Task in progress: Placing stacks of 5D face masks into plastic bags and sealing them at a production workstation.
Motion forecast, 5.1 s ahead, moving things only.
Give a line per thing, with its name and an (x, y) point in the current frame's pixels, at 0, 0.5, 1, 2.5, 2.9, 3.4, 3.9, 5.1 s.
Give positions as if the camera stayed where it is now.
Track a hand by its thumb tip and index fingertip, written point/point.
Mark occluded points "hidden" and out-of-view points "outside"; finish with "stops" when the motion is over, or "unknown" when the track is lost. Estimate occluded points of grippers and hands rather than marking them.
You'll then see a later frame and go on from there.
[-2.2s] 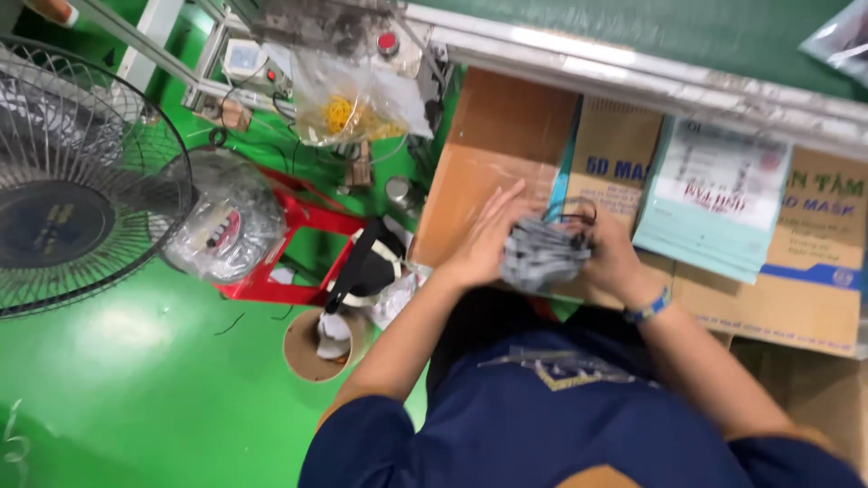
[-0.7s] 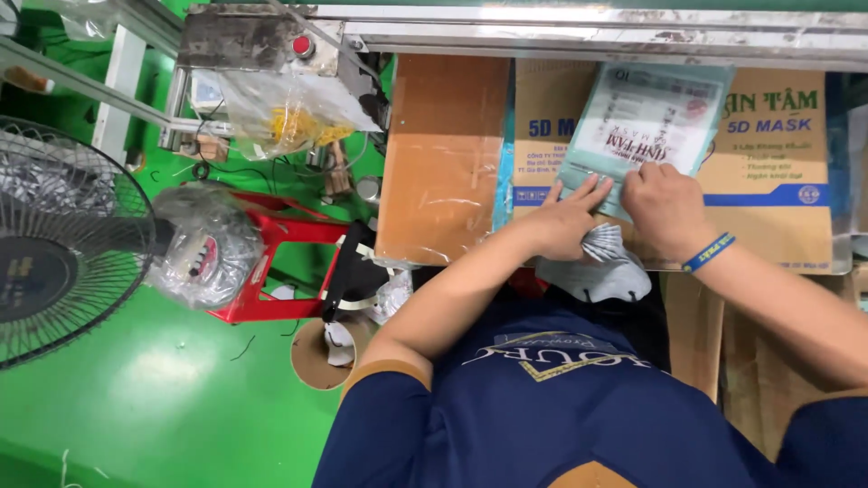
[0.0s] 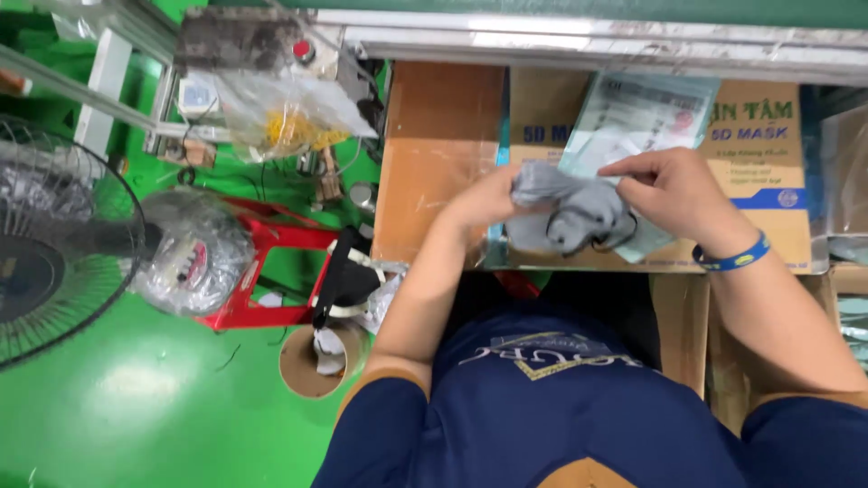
stack of grey face masks: (570, 213) (575, 175) (599, 278) (714, 119) outside outside hidden hidden
teal printed plastic bag: (631, 169) (637, 172) (593, 274) (717, 84) outside outside hidden hidden
stack of grey face masks: hidden hidden hidden outside outside (535, 35) (472, 167) (502, 191)
left hand: (555, 215)/(566, 193) (559, 188)/(560, 172) (589, 286)/(599, 272) (547, 105)/(528, 93) outside (548, 94)/(520, 46) (487, 205)/(462, 123) (460, 267)/(454, 168)
right hand: (624, 188)/(605, 180) (558, 217)/(564, 170) (587, 262)/(580, 225) (709, 131)/(729, 134) (722, 88)/(731, 71) (514, 158)/(543, 95) (503, 199)/(501, 150) (492, 244)/(486, 223)

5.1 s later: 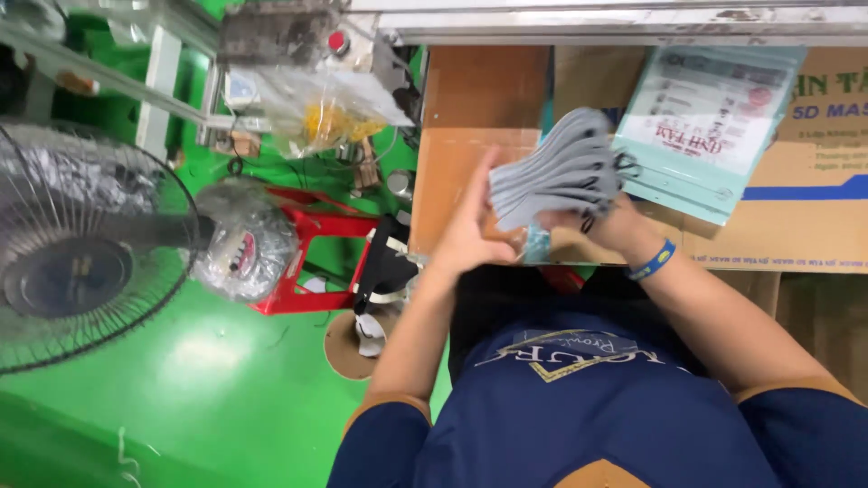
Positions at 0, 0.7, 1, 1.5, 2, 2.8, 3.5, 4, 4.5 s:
stack of grey face masks: (559, 174) (639, 263) (641, 270) (657, 249) (616, 125) (650, 271) (618, 271) (642, 221) outside
teal printed plastic bag: (703, 129) (695, 109) (695, 121) (702, 132) (689, 116) (647, 249) (619, 257) (641, 199) outside
left hand: (511, 255)/(503, 147) (615, 262)/(634, 218) (620, 264)/(633, 237) (603, 244)/(638, 233) (594, 168)/(595, 148) (615, 237)/(615, 215) (598, 244)/(575, 234) (589, 185)/(584, 176) outside
right hand: (539, 225)/(534, 203) (658, 195)/(664, 188) (678, 170)/(689, 161) (676, 139)/(660, 139) (603, 175)/(607, 126) (660, 222)/(652, 211) (668, 227)/(661, 219) (697, 157)/(690, 150) outside

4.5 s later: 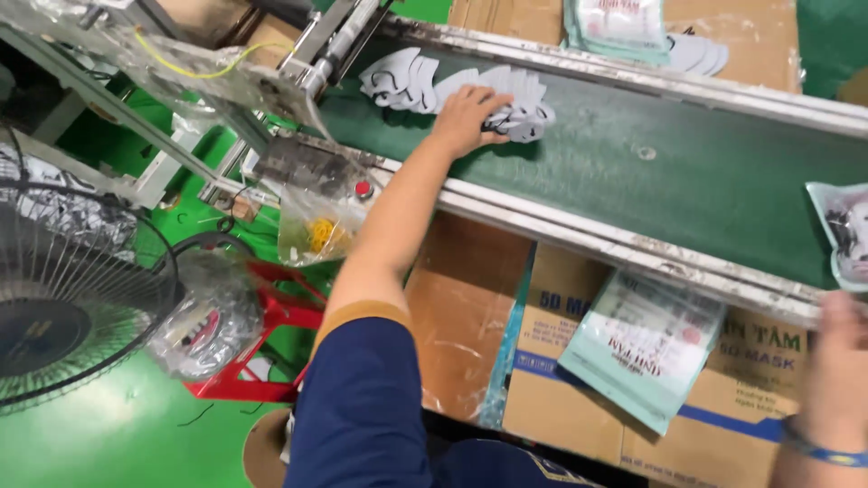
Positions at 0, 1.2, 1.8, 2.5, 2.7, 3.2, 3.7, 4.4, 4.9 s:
stack of grey face masks: (499, 103) (504, 337) (505, 344) (557, 379) (580, 375) (562, 401) (600, 444) (601, 332) (602, 442)
teal printed plastic bag: (644, 343) (644, 343) (644, 343) (644, 343) (644, 343) (652, 318) (647, 322) (653, 322) (596, 432)
left hand: (502, 143)/(511, 94) (486, 361)/(487, 306) (500, 371)/(497, 309) (512, 429)/(526, 339) (549, 438)/(560, 355) (520, 385)/(556, 352) (574, 427)/(599, 417) (579, 340)/(586, 326) (597, 439)/(604, 414)
right hand: (811, 299)/(840, 278) (511, 365)/(520, 325) (511, 368)/(519, 339) (525, 403)/(527, 385) (547, 408)/(544, 382) (618, 378)/(626, 360) (629, 351)/(616, 330) (584, 362)/(593, 319) (601, 414)/(623, 351)

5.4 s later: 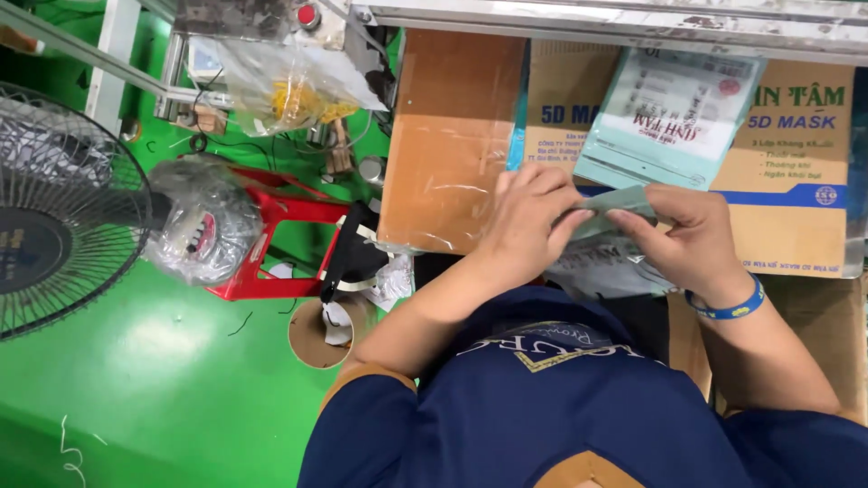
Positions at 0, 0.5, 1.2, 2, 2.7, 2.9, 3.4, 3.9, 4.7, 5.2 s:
stack of grey face masks: (606, 264) (633, 280) (623, 275) (629, 291) (620, 277) (635, 273) (626, 276) hidden hidden hidden
teal printed plastic bag: (610, 244) (636, 266) (624, 264) (635, 272) (628, 259) (640, 258) (633, 261) outside hidden hidden
stack of grey face masks: hidden hidden hidden hidden hidden hidden hidden outside outside (512, 143)
left hand: (585, 219)/(585, 202) (590, 242)/(582, 231) (603, 241)/(609, 219) (591, 246)/(577, 236) (614, 238)/(613, 228) (618, 241)/(617, 226) (597, 233)/(597, 217) outside outside (507, 186)/(498, 127)
right hand: (617, 222)/(615, 211) (675, 235)/(668, 229) (651, 234)/(648, 219) (672, 231)/(672, 208) (650, 244)/(645, 231) (659, 246)/(654, 235) (677, 233)/(679, 235) (796, 46)/(811, 29) (558, 35)/(559, 8) (524, 193)/(528, 136)

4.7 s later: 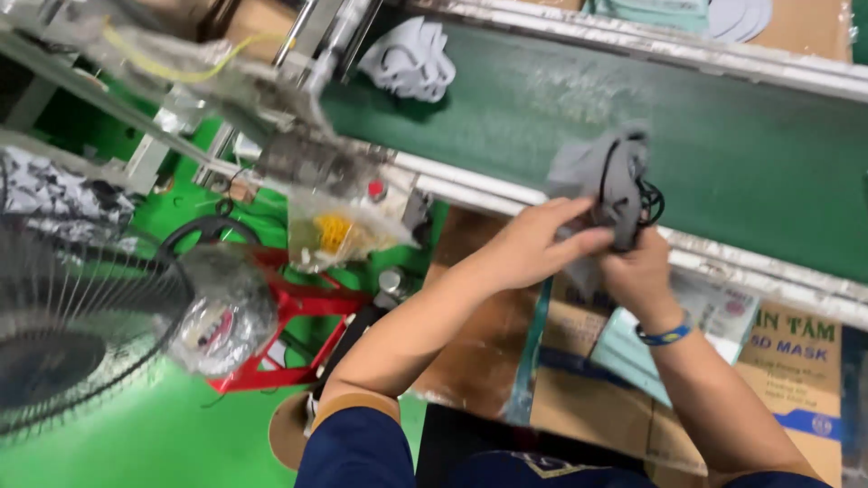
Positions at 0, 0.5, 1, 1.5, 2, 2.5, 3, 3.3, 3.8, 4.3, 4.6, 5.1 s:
stack of grey face masks: (608, 187) (534, 306) (540, 337) (569, 353) (590, 364) (623, 355) (634, 278) (639, 360) (621, 433) (631, 426) (622, 429) outside
teal printed plastic bag: (692, 325) (692, 325) (692, 325) (692, 325) (663, 278) (666, 290) (685, 295) (636, 361) (623, 418) (636, 414) (628, 415) outside
left hand: (597, 228)/(592, 186) (519, 334)/(521, 280) (526, 334)/(529, 300) (516, 414)/(535, 309) (574, 368)/(607, 308) (599, 356)/(619, 330) (602, 295)/(608, 284) (609, 375)/(629, 363) (603, 410)/(605, 385) (602, 415)/(602, 405) (593, 407)/(587, 388) (521, 110)/(521, 29)
right hand: (589, 239)/(593, 216) (535, 350)/(546, 298) (534, 372)/(546, 315) (537, 372)/(538, 347) (642, 321)/(649, 317) (679, 298)/(664, 294) (600, 337)/(620, 294) (600, 415)/(603, 366) (642, 407)/(639, 396) (675, 422)/(669, 409) (696, 413)/(696, 407) unknown

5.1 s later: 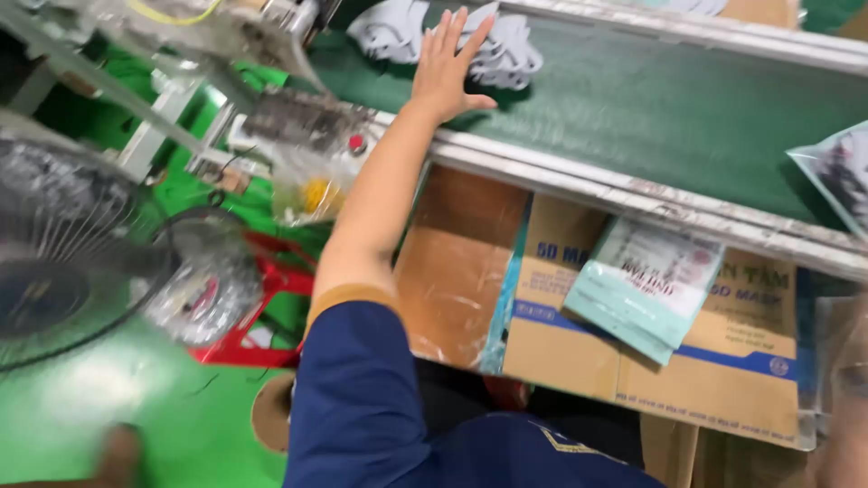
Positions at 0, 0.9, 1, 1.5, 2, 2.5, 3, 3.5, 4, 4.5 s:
stack of grey face masks: (495, 47) (503, 305) (505, 316) (500, 325) (404, 373) (612, 379) (598, 384) (596, 375) (598, 376) (621, 316)
teal printed plastic bag: (647, 285) (647, 285) (647, 285) (647, 285) (647, 285) (742, 306) (766, 317) (753, 319) (723, 310) (742, 289)
left hand: (495, 102)/(490, 27) (494, 340)/(478, 253) (496, 349)/(489, 272) (498, 324)/(502, 296) (445, 309)/(445, 297) (579, 371)/(598, 338) (577, 373)/(594, 348) (583, 372)/(600, 346) (580, 367)/(604, 339) (592, 324)/(606, 303)

